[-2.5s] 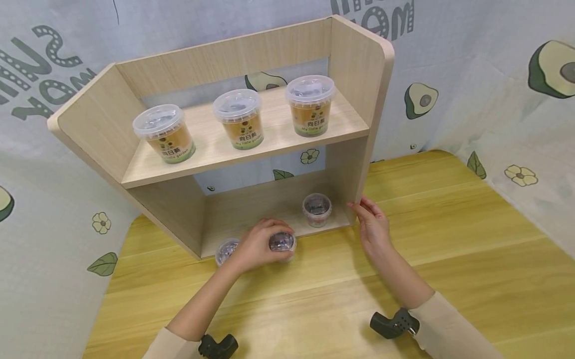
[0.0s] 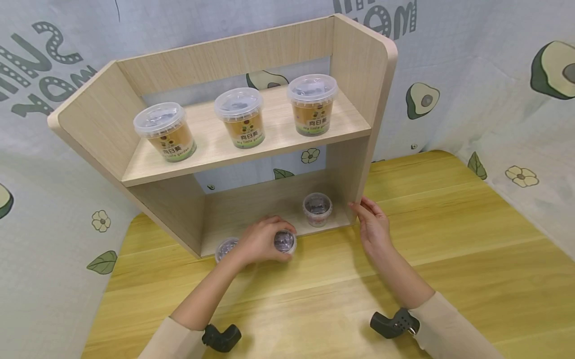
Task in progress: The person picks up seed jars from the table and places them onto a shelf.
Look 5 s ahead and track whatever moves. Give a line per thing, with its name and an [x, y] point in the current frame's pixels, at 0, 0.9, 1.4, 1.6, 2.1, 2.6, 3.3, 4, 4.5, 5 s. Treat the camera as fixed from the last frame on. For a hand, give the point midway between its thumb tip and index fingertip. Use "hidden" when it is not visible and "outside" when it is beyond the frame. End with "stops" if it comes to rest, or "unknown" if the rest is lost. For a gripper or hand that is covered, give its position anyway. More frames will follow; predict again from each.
small clear seed jar with pink label: [284, 244] [286, 243] [279, 237] [278, 234] [270, 215] stops
left hand: [304, 248] [306, 245] [299, 237] [297, 234] [289, 216] [288, 214] [288, 215] [288, 215] [289, 213] [290, 208]

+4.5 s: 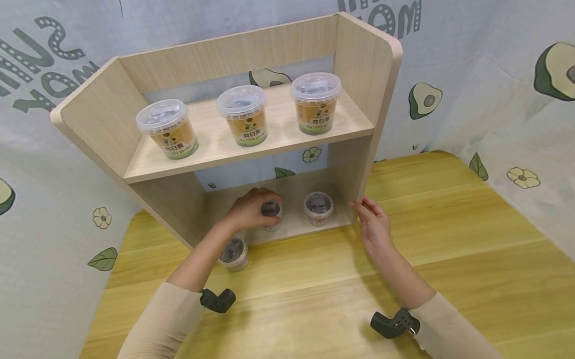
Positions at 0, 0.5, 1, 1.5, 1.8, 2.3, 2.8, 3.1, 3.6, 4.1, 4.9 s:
left hand: [290, 212] [291, 207] [288, 211] [288, 218] [283, 223] [275, 228] [264, 228] [261, 230] [258, 242] [254, 251] [253, 253]

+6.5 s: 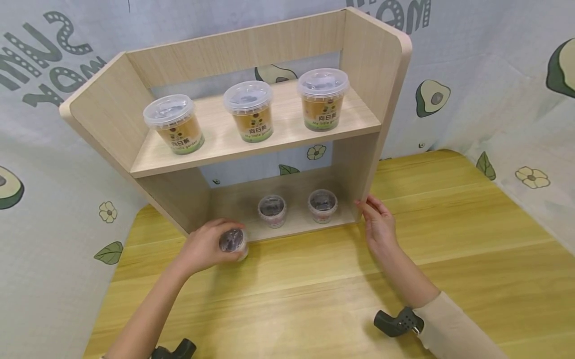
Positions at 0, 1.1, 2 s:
small clear seed jar with pink label: [234, 243] [226, 219] [226, 216]
left hand: [253, 243] [243, 218] [242, 213]

